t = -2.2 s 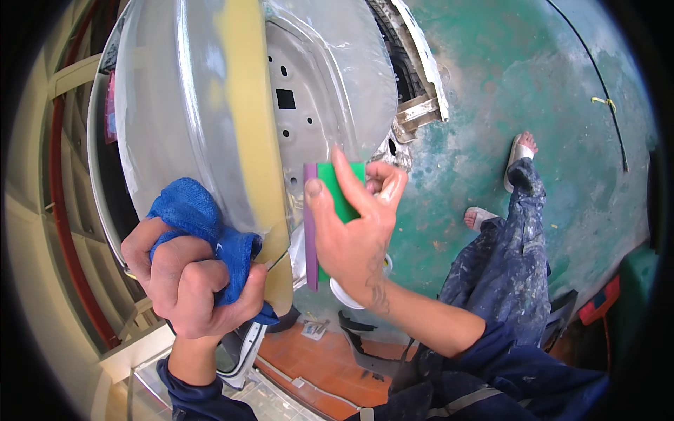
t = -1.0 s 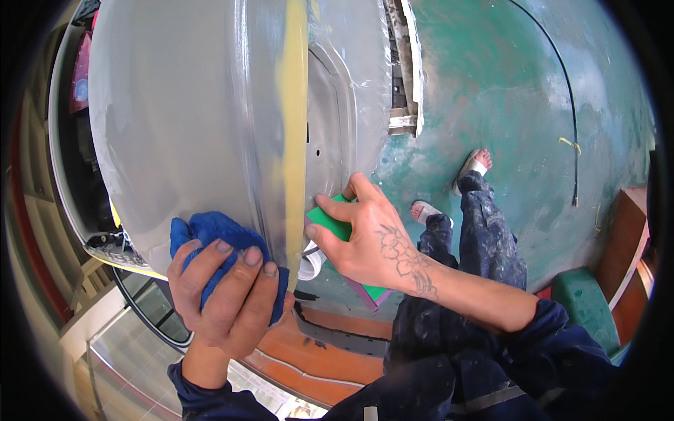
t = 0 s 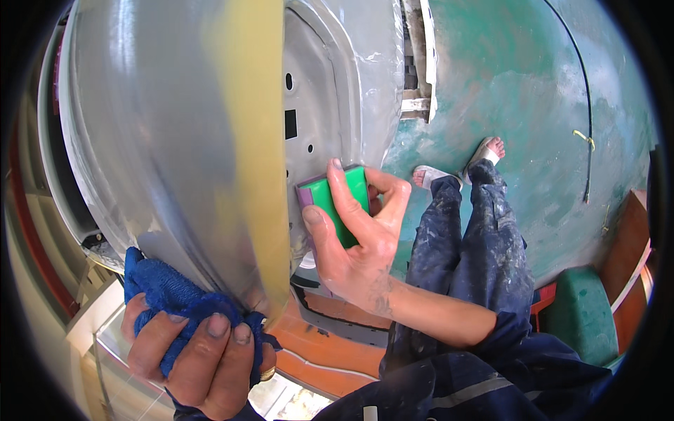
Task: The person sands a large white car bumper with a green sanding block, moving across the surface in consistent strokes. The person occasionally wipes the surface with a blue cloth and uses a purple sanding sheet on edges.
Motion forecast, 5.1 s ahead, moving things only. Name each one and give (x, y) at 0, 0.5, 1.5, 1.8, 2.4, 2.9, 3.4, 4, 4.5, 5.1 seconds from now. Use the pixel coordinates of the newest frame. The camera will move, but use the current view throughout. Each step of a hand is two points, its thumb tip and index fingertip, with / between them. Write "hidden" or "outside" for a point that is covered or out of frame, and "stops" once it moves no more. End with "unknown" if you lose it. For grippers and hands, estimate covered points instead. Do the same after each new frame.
blue cloth: (184, 307) (155, 306) (150, 305) (157, 304) (129, 318) (116, 326) (87, 334) (25, 256) stops
green sanding block: (339, 216) (375, 188) (369, 187) (368, 176) (343, 163) (346, 130) (355, 131) (410, 174) (337, 237) (301, 307)
purple sanding sheet: (306, 198) (338, 176) (326, 184) (327, 174) (297, 156) (299, 114) (317, 118) (434, 195) (333, 248) (321, 178)
left hand: (253, 351)/(233, 339) (296, 349)/(258, 309) (270, 348)/(234, 316) (285, 362)/(236, 328) (259, 380)/(222, 330) (300, 393)/(231, 352) (104, 306)/(63, 238) (407, 327)/(349, 249) (340, 260)/(320, 244) (335, 298)/(268, 233)
right hand: (311, 218)/(324, 173) (340, 197)/(364, 142) (348, 199)/(353, 146) (347, 181)/(356, 130) (311, 190)/(331, 127) (313, 158)/(335, 102) (314, 147)/(345, 84) (446, 170)/(370, 158) (361, 249)/(348, 197) (309, 214)/(291, 161)

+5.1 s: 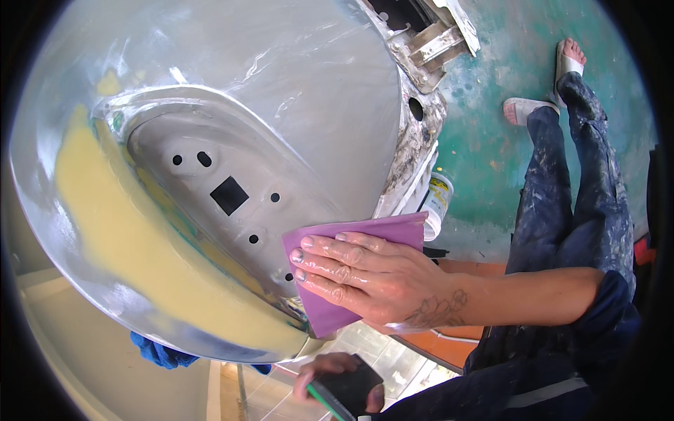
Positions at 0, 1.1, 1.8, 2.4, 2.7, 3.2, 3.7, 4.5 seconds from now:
green sanding block: (345, 389) outside outside outside outside outside outside outside
purple sanding sheet: (353, 263) (342, 249) (370, 278) (376, 279) (375, 258) (398, 316) (413, 297) (371, 319)
left hand: (385, 367)/(315, 334) (269, 389)/(195, 387) (276, 401)/(198, 396) (284, 404)/(203, 399) (293, 412)/(208, 399) (292, 417)/(203, 395) (271, 417)/(207, 408) (292, 392)/(218, 392)
right hand: (350, 305)/(309, 271) (321, 340)/(258, 298) (345, 362)/(281, 340) (347, 371)/(291, 335) (346, 355)/(295, 318) (371, 385)/(332, 363) (379, 350)/(340, 333) (388, 383)/(377, 396)

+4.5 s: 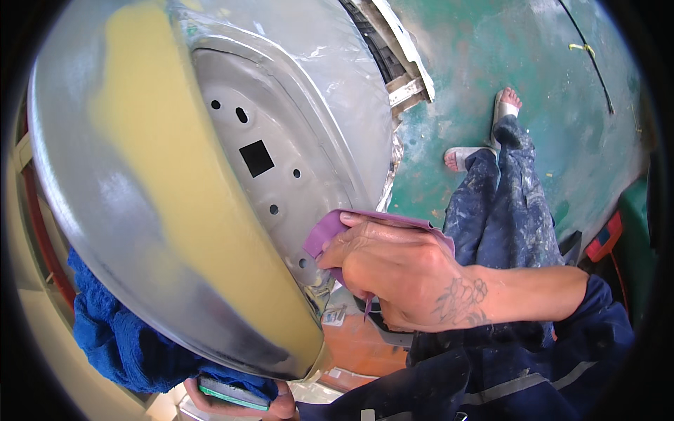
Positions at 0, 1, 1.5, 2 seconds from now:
green sanding block: (234, 394) (232, 372) (189, 342) (216, 338)
purple sanding sheet: (353, 237) (366, 220) (383, 197) (387, 301)
left hand: (262, 366)/(179, 374) (269, 347)/(187, 351) (206, 331)/(152, 326) (400, 327)/(386, 303)
right hand: (367, 305)/(364, 307) (380, 257)/(358, 273) (396, 240)/(368, 218) (392, 335)/(376, 309)

